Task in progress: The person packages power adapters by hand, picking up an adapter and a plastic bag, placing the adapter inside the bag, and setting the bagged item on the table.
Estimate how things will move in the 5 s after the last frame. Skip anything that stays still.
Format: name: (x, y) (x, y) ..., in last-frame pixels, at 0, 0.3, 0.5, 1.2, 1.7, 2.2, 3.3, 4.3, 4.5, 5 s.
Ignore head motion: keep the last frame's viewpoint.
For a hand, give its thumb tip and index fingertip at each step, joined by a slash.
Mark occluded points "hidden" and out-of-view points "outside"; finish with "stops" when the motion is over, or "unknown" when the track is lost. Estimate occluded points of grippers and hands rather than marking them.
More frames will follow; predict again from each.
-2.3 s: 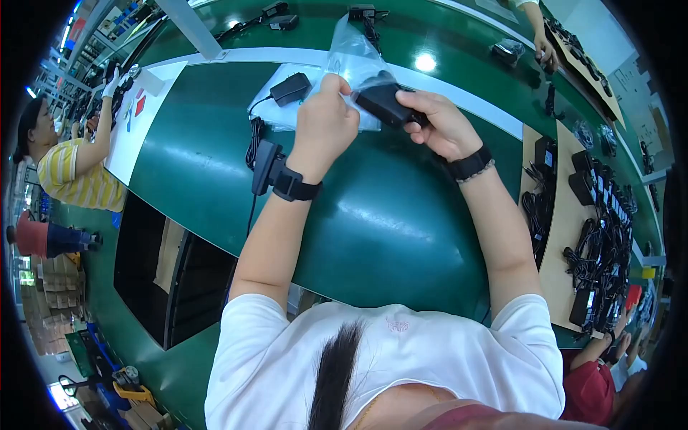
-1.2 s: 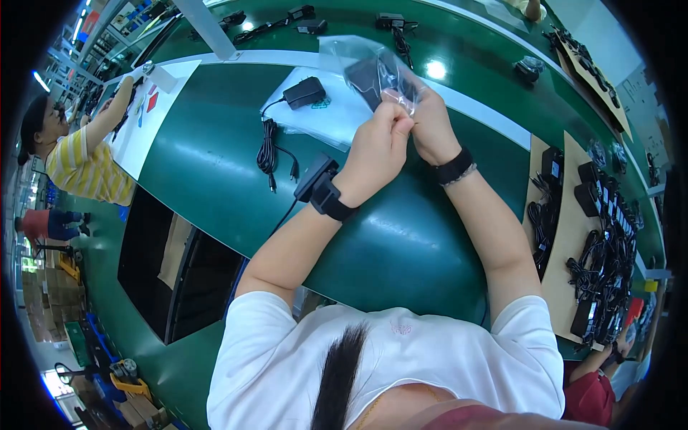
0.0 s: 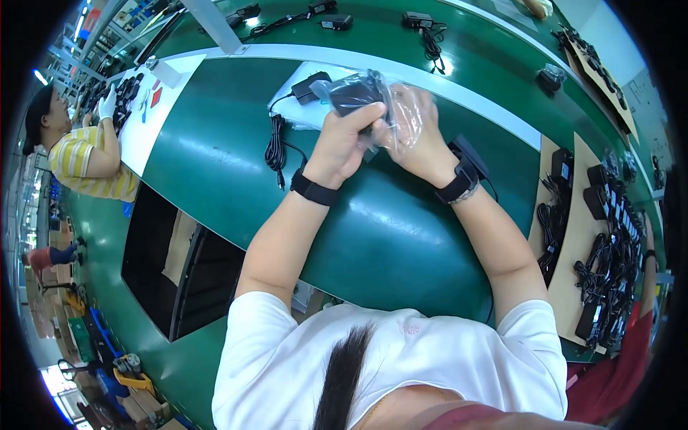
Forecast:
black power adapter with cord: (357, 97) (314, 92) (325, 90) (374, 103) (396, 129) (392, 117) (535, 85) stops
clear plastic bag: (371, 105) (338, 96) (345, 92) (404, 92) (399, 108) (391, 109) (536, 82) stops
black power adapter with cord: (419, 20) (419, 20) (419, 20) (419, 20) (419, 20) (419, 20) (469, 38) (294, 88) (339, 94) (348, 99)
left hand: (379, 105)/(380, 95) (332, 86)/(329, 75) (343, 90)/(335, 78) (390, 111)/(379, 92) (371, 98)/(381, 114) (375, 94)/(375, 101) (321, 88)/(322, 83) (312, 75)/(304, 75) (352, 85)/(330, 74) (372, 94)/(336, 83)
right hand: (380, 122)/(388, 88) (404, 90)/(403, 63) (387, 104)/(381, 92) (406, 88)/(383, 85) (406, 92)/(396, 92) (406, 96)/(393, 103) (473, 53)/(481, 44) (434, 101)/(415, 72) (402, 89)/(391, 69) (383, 112)/(385, 80)

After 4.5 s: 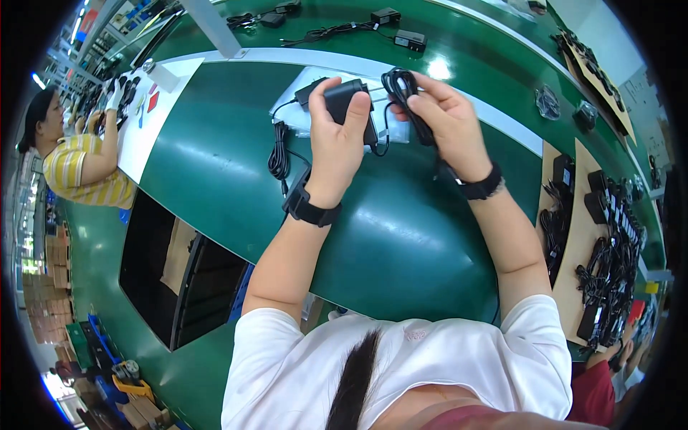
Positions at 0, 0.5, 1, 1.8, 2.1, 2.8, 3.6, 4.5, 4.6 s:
black power adapter with cord: (348, 103) (357, 109) (357, 114) (372, 125) (367, 117) (487, 67) (509, 75) (399, 125) (396, 126)
clear plastic bag: hidden hidden hidden hidden hidden (372, 110) (365, 110) (358, 111) (357, 108)
left hand: (363, 94)/(338, 81) (382, 104)/(343, 91) (393, 120)/(349, 96) (399, 132)/(352, 100) (389, 120)/(346, 94) (378, 119)/(351, 93) (365, 104)/(350, 110) (360, 99)/(366, 105) (359, 97)/(366, 104)
right hand: (412, 99)/(401, 77) (392, 122)/(394, 89) (401, 139)/(391, 102) (408, 120)/(392, 120) (422, 110)/(394, 104) (498, 70)/(480, 71) (518, 65)/(501, 60) (401, 136)/(416, 103) (399, 140)/(412, 107)

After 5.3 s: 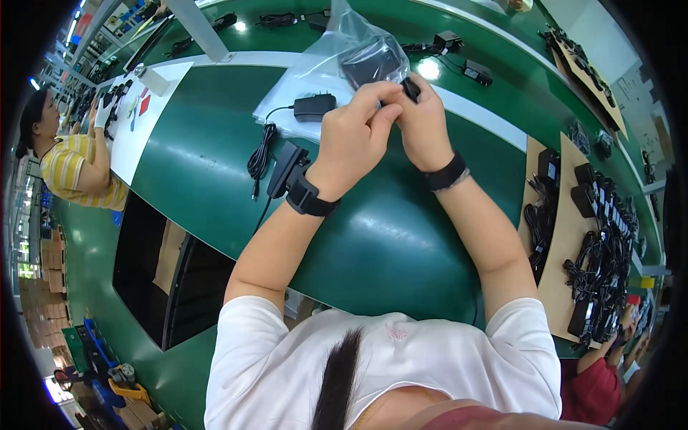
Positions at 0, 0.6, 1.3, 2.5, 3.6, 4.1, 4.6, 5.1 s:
black power adapter with cord: (375, 67) (393, 31) (328, 86) (299, 99) (308, 102) (316, 101) (326, 106) (320, 103)
clear plastic bag: (355, 54) (379, 25) (335, 94) (314, 92) (332, 95) (336, 99) (344, 98) (344, 86)
left hand: (393, 105)/(389, 91) (431, 106)/(439, 105) (332, 85)/(345, 79) (317, 97)/(318, 84) (334, 112)/(329, 84) (331, 111)/(332, 88) (331, 108)/(340, 92) (321, 102)/(328, 87)
right hand: (384, 88)/(390, 74) (390, 55)/(399, 29) (353, 103)/(355, 73) (368, 99)/(363, 109) (366, 110)/(367, 122) (374, 108)/(372, 106) (369, 112)/(377, 113) (400, 81)/(394, 68)

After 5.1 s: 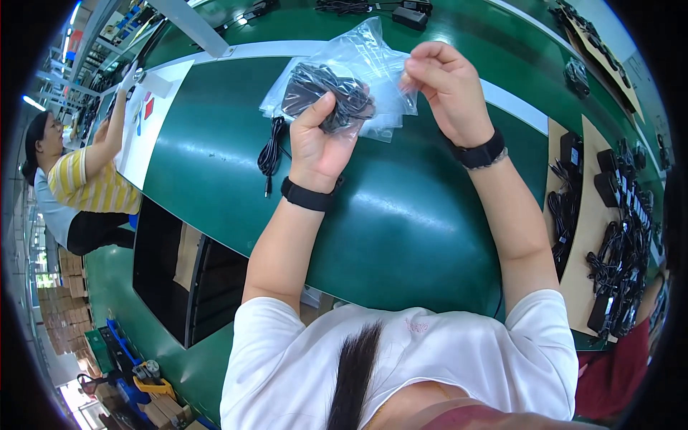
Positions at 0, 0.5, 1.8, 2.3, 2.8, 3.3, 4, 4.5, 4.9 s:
black power adapter with cord: (325, 97) (335, 101) (362, 123) (366, 120) (502, 50) (572, 102) stops
clear plastic bag: (349, 77) (358, 84) (362, 108) (362, 114) (502, 46) (572, 100) stops
black power adapter with cord: (417, 6) (417, 6) (417, 6) (417, 6) (417, 6) outside outside (501, 23) (300, 62)
left hand: (327, 94)/(333, 77) (362, 108)/(349, 81) (344, 88)/(354, 95) (329, 84)/(301, 82) (298, 91)/(264, 75) (305, 91)/(287, 79) (308, 91)/(296, 81) (324, 142)/(337, 108) (336, 45)/(311, 14)
right hand: (412, 66)/(404, 52) (380, 73)/(347, 68) (377, 89)/(364, 105) (374, 101)/(355, 89) (496, 52)/(506, 40) (474, 1)/outside outside (528, 49)/(514, 26) (416, 83)/outside

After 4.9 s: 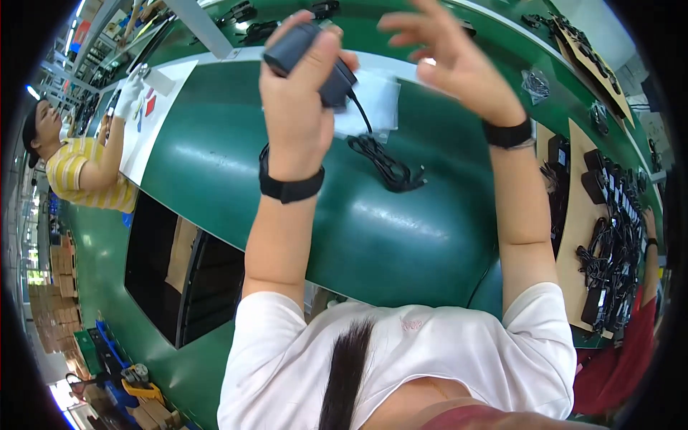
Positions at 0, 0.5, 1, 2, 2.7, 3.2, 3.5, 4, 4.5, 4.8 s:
black power adapter with cord: (308, 61) (349, 101) (350, 112) (333, 117) (346, 119) (355, 121) (358, 126) (357, 127) (293, 120) (344, 122)
left hand: (343, 46)/(321, 20) (367, 98)/(351, 77) (367, 106)/(354, 92) (360, 121)/(340, 87) (377, 128)/(345, 91) (385, 135)/(350, 100) (387, 137)/(356, 104) (381, 132)/(353, 104) (334, 113)/(289, 91) (373, 124)/(343, 98)
right hand: (408, 80)/(392, 9) (385, 90)/(379, 66) (375, 121)/(362, 82) (382, 120)/(370, 69) (378, 111)/(360, 87) (387, 110)/(381, 102) (390, 113)/(387, 103) (389, 127)/(383, 114) (373, 124)/(352, 142) (382, 110)/(365, 112)

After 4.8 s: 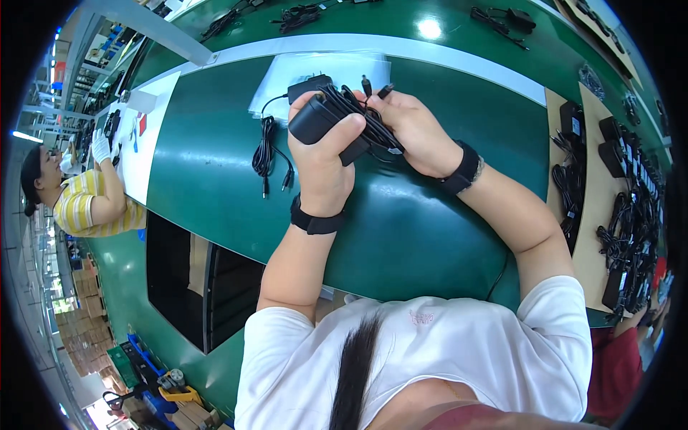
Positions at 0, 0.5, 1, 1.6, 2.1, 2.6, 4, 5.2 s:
black power adapter with cord: (328, 120) (330, 116) (512, 3) (555, 26) (557, 34) (421, 37) (381, 36) (363, 64)
clear plastic bag: hidden hidden (338, 80) (338, 80) (340, 81) (359, 84) (356, 19) (372, 43)
left hand: (360, 119)/(323, 93) (353, 113)/(316, 95) (367, 97)/(349, 92) (325, 77)/(332, 54) (338, 71)/(329, 71) (398, 106)/(350, 60) (407, 64)/(404, 65) (314, 20)/(251, 7)
right hand: (371, 97)/(353, 102) (350, 138)/(349, 93) outside (582, 1)/outside (582, 1)/outside (439, 33)/(421, 38) (403, 50)/(396, 62) (379, 71)/(367, 35)

